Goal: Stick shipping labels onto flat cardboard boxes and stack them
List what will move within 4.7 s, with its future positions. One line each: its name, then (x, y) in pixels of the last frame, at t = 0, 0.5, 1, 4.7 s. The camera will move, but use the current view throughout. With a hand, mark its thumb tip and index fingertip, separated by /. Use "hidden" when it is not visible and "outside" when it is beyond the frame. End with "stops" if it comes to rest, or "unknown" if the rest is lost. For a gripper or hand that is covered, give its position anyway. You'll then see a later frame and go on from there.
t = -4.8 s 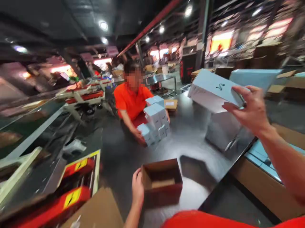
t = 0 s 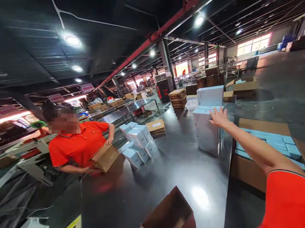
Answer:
brown cardboard box: (171, 212) (186, 220) (189, 212) hidden
light blue product box: (208, 130) (181, 179) (191, 215) hidden
left hand: (152, 196)/(149, 189) (157, 203)/(158, 206) (196, 223)/(191, 218) unknown
right hand: (208, 119)/(208, 111) (197, 176)/(188, 165) (188, 195)/(179, 185) (208, 138)/(204, 134)

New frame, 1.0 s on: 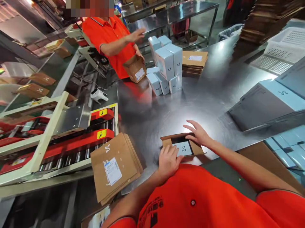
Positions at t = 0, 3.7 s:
light blue product box: (264, 106) (258, 105)
right hand: (187, 139)/(184, 128) (263, 110)/(264, 101)

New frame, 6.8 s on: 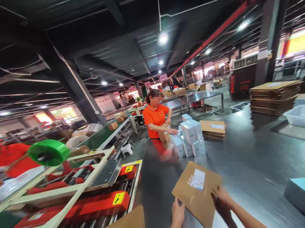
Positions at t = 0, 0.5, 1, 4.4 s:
brown cardboard box: (197, 190) (192, 180) (200, 210) (222, 209)
light blue product box: (296, 193) (296, 193) (296, 193) (223, 219)

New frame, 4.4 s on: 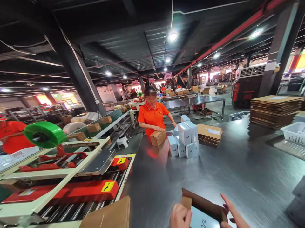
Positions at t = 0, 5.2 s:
right hand: (221, 221)/(218, 195) (264, 212)/(261, 180)

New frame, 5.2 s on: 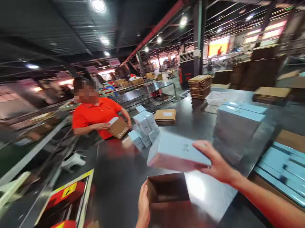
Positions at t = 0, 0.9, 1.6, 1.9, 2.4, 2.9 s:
brown cardboard box: hidden (171, 199) (174, 200) (174, 194) (174, 199) (177, 218)
light blue product box: (177, 153) hidden hidden (173, 192) (173, 202) (177, 224)
right hand: (196, 163)/(192, 142) (188, 184)/(180, 176) (178, 158)/(176, 158) (192, 177)/(189, 174) (187, 184)/(187, 187) (186, 183)/(181, 187)

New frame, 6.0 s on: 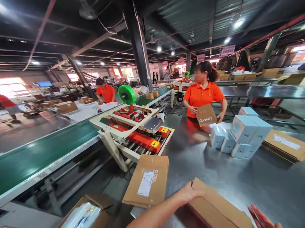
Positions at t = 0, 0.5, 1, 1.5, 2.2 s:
brown cardboard box: hidden (226, 197) (239, 217) (247, 223) outside

